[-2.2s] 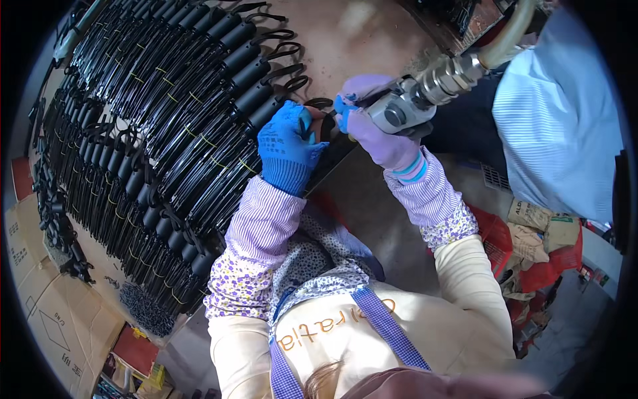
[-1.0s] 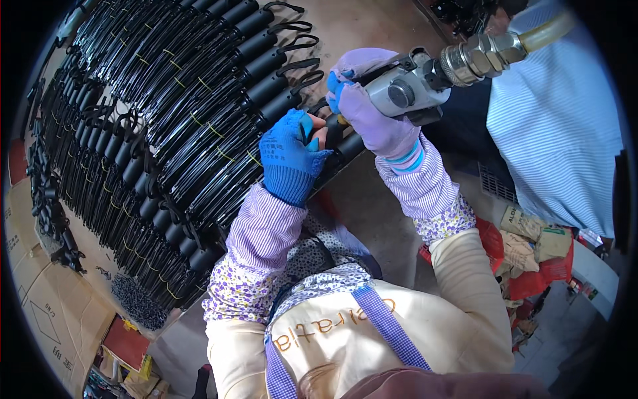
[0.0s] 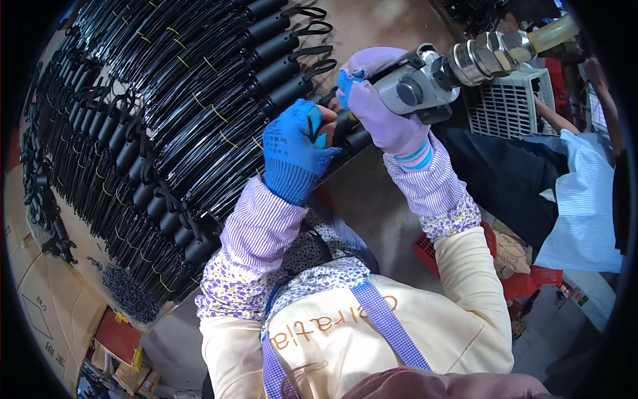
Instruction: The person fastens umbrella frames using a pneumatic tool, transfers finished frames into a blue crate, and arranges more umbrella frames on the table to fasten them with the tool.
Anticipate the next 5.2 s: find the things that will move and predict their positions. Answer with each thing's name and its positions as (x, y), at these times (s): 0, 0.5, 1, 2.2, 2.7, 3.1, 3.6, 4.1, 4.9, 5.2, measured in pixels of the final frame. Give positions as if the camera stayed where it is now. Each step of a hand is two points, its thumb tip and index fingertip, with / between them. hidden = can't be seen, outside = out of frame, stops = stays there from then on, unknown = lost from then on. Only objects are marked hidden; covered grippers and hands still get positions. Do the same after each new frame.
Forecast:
silver pneumatic screwdriver: (411, 90) (405, 90) (408, 80) (403, 81) (404, 81) (418, 67) (403, 52) (403, 50) (394, 37) (406, 27)
left hand: (333, 130)/(330, 119) (311, 111)/(312, 101) (316, 113)/(318, 94) (310, 111)/(311, 102) (317, 108)/(316, 99) (307, 85)/(301, 69) (319, 95)/(311, 80) (304, 97)/(301, 81) (319, 80)/(317, 75) (302, 66)/(300, 57)
right hand: (354, 87)/(353, 69) (354, 84)/(352, 71) (332, 70)/(332, 43) (333, 81)/(327, 62) (340, 78)/(336, 64) (348, 58)/(347, 33) (325, 45)/(329, 20) (330, 44)/(332, 24) (334, 35)/(330, 23) (332, 18)/outside

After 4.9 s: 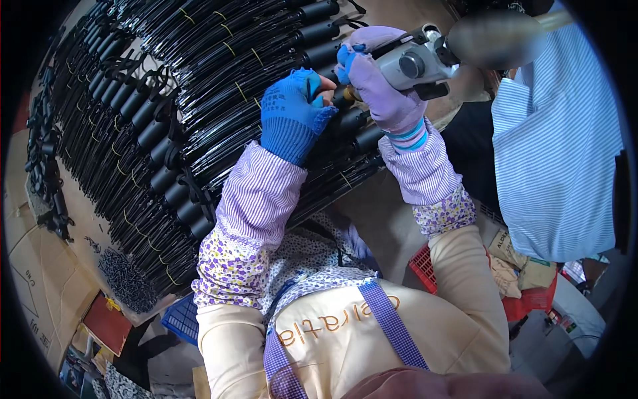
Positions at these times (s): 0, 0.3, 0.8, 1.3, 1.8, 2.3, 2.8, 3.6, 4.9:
silver pneumatic screwdriver: (411, 64) (423, 55) (395, 50) (390, 47) (391, 43) (386, 46) (406, 30) (394, 31) (412, 38)
left hand: (332, 99)/(331, 94) (317, 83)/(316, 74) (316, 94)/(316, 72) (298, 95)/(297, 84) (312, 92)/(312, 86) (311, 95)/(309, 89) (315, 71)/(323, 55) (311, 77)/(308, 59) (310, 71)/(311, 60)
right hand: (353, 56)/(351, 44) (353, 40)/(352, 20) (324, 43)/(329, 18) (320, 46)/(324, 24) (328, 47)/(329, 30) (331, 46)/(330, 33) (342, 15)/outside (328, 26)/(331, 5) (342, 27)/(342, 14)

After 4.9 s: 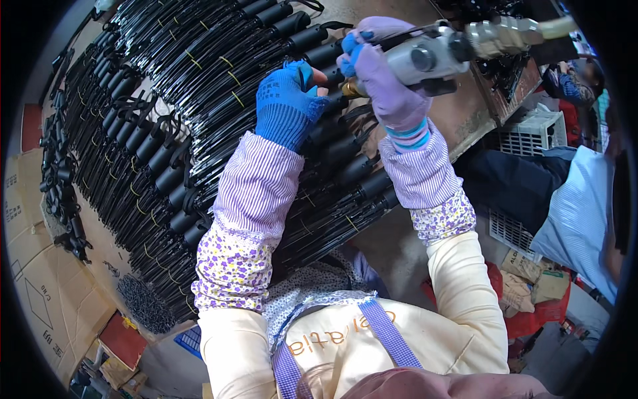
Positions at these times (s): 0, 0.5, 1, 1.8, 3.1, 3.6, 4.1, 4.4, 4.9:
silver pneumatic screwdriver: (419, 59) (414, 43) (409, 40) (400, 45) (396, 27) (387, 46) (390, 34) (401, 42) (459, 107)
left hand: (320, 95)/(320, 84) (325, 83)/(333, 63) (331, 87)/(337, 67) (326, 100)/(319, 90) (399, 115)/(391, 88) outside/(269, 335) outside (221, 231)/(219, 217) (278, 255)/(285, 245)
right hand: (349, 50)/(349, 38) (350, 30)/(358, 11) (343, 30)/(346, 14) (340, 45)/(347, 27) (390, 47)/(398, 37) (388, 62)/(400, 50) (389, 48)/(402, 41) (369, 35)/(374, 18) (304, 213)/(273, 179)

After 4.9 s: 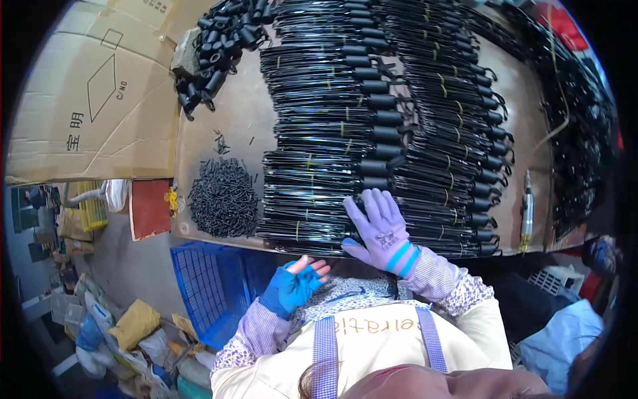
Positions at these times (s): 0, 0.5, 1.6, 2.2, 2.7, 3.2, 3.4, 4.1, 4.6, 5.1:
bunch of black umbrella frames: (327, 125) (354, 142) (349, 149) (360, 152) (352, 153) (370, 161) (374, 161) (365, 165) (369, 180) (362, 188)
left hand: (301, 255)/(311, 252) (331, 243)/(349, 238) (363, 216)/(368, 211) (374, 257)/(373, 248) (332, 236)/(335, 233) (356, 268)/(351, 267) (362, 270)/(354, 271) (354, 287)/(342, 283) (357, 289)/(344, 284) (349, 291)/(342, 285)
right hand: (350, 239)/(350, 195) (360, 268)/(362, 227) (394, 187)/(376, 160) (403, 226)/(406, 184) (376, 243)/(378, 206) (387, 144)/(392, 112) (387, 148)/(396, 115) (360, 56)/(374, 27) (349, 75)/(380, 62) (337, 78)/(370, 77)

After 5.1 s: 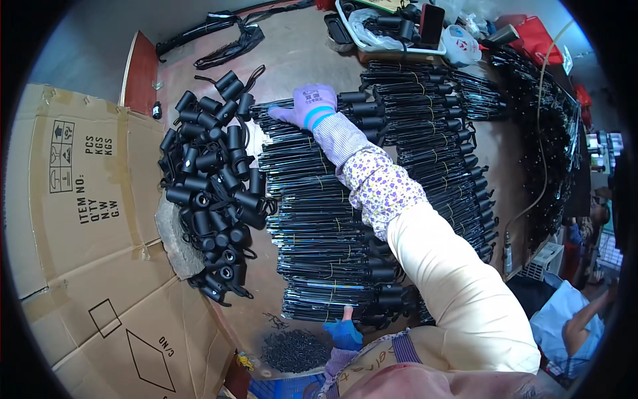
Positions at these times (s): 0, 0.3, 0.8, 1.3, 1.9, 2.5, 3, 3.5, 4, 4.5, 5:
bunch of black umbrella frames: (327, 217) (323, 220) (317, 218) (320, 205) (322, 213) (315, 220) (311, 228) (307, 222) (323, 212) (328, 220) (319, 233)
left hand: (345, 307)/(335, 304) (341, 309)/(329, 310) (331, 286)/(323, 286) (329, 283)/(324, 284) (329, 295)/(323, 294) (325, 299)/(319, 299) (323, 299)/(321, 299) (319, 282)/(318, 285) (331, 266)/(325, 265) (334, 272)/(327, 270) (319, 279)/(315, 274)
right hand: (274, 114)/(305, 102) (264, 123)/(296, 114) (271, 150)/(302, 143) (345, 95)/(356, 91) (338, 87)/(343, 87) (301, 112)/(306, 108) (275, 143)/(295, 129) (272, 135)/(300, 137) (296, 137)/(319, 129) (311, 153)/(327, 137) (305, 222)/(310, 179)

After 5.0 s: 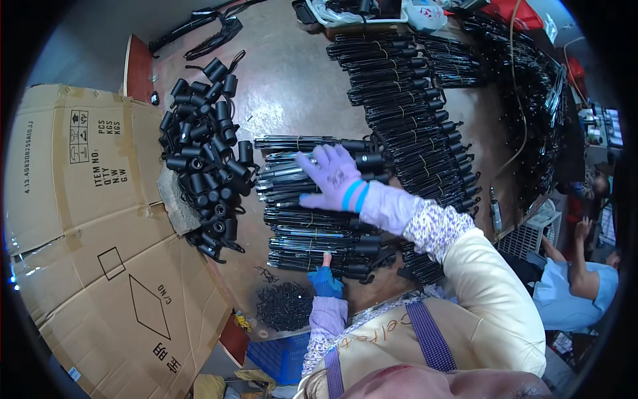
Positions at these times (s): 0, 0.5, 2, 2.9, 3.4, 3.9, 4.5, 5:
bunch of black umbrella frames: (321, 209) (324, 197) (351, 219) (350, 241) (364, 258) (370, 263) (367, 275) (370, 247)
left hand: (324, 255)/(320, 251) (330, 246)/(324, 244) (345, 264)/(329, 256) (310, 286)/(305, 266) (314, 294)/(317, 269) (317, 295)/(324, 271) (308, 299)/(320, 280) (314, 276)/(323, 261)
right hand: (306, 199)/(307, 157) (305, 119)/(307, 86) (347, 173)/(360, 169) (357, 188)/(352, 198) (381, 207)/(367, 212) (395, 208)/(380, 217) (395, 220)/(382, 230) (409, 187)/(395, 198)

